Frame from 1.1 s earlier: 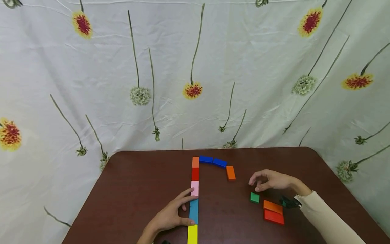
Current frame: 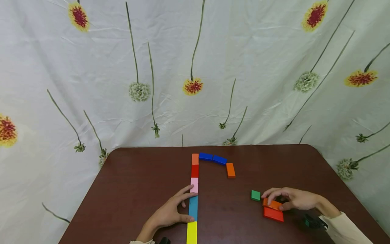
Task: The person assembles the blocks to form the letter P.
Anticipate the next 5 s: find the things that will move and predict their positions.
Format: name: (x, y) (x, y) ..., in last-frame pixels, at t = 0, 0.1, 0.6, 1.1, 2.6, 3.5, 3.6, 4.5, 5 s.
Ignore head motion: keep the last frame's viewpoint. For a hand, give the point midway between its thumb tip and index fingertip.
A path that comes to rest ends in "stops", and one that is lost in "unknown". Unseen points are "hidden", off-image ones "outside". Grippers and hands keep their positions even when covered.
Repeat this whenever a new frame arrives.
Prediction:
orange rectangular block: (273, 205) (273, 205) (275, 207) (277, 207) (243, 184) (231, 187) (231, 187) (231, 188) (229, 184)
right hand: (265, 206) (266, 207) (268, 210) (271, 211) (231, 187) (219, 188) (219, 188) (224, 191) (221, 186)

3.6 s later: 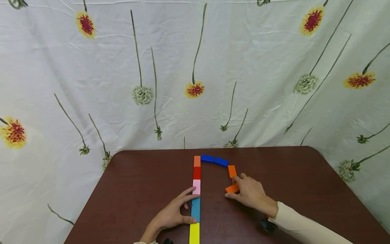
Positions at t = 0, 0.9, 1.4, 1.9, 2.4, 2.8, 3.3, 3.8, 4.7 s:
right hand: (221, 189) (226, 192) (223, 188) (223, 186) (224, 184) (233, 187) (253, 203) (263, 216) (259, 217)

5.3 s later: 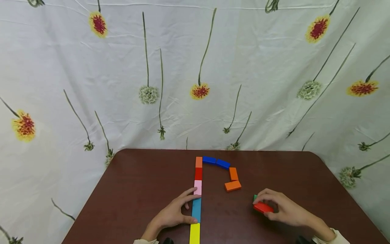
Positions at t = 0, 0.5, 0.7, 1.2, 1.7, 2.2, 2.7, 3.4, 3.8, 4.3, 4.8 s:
red rectangular block: (263, 208) (254, 198) (248, 195) (234, 188) (220, 184) (216, 184) stops
right hand: (250, 208) (240, 199) (235, 196) (223, 188) (208, 184) (204, 184) (202, 184) (204, 185) (212, 186) stops

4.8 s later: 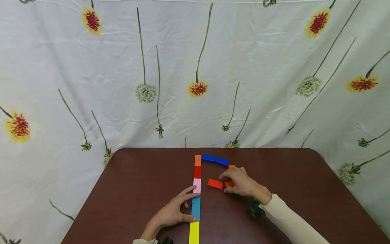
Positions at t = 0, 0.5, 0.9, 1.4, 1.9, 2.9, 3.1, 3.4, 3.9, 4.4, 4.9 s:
right hand: (214, 185) (212, 184) (212, 185) (218, 181) (229, 182) (228, 181) (227, 175) (222, 168) (220, 169) (222, 170) (216, 186)

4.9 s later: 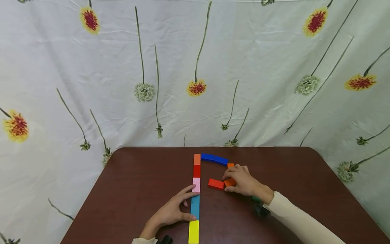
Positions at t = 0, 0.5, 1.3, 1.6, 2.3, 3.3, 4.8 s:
small green square block: (256, 199) (256, 199) (257, 197) (257, 197) (237, 181) (205, 179) (205, 182)
right hand: (215, 185) (224, 185) (249, 197) (247, 196) (227, 181) (195, 179) (202, 182)

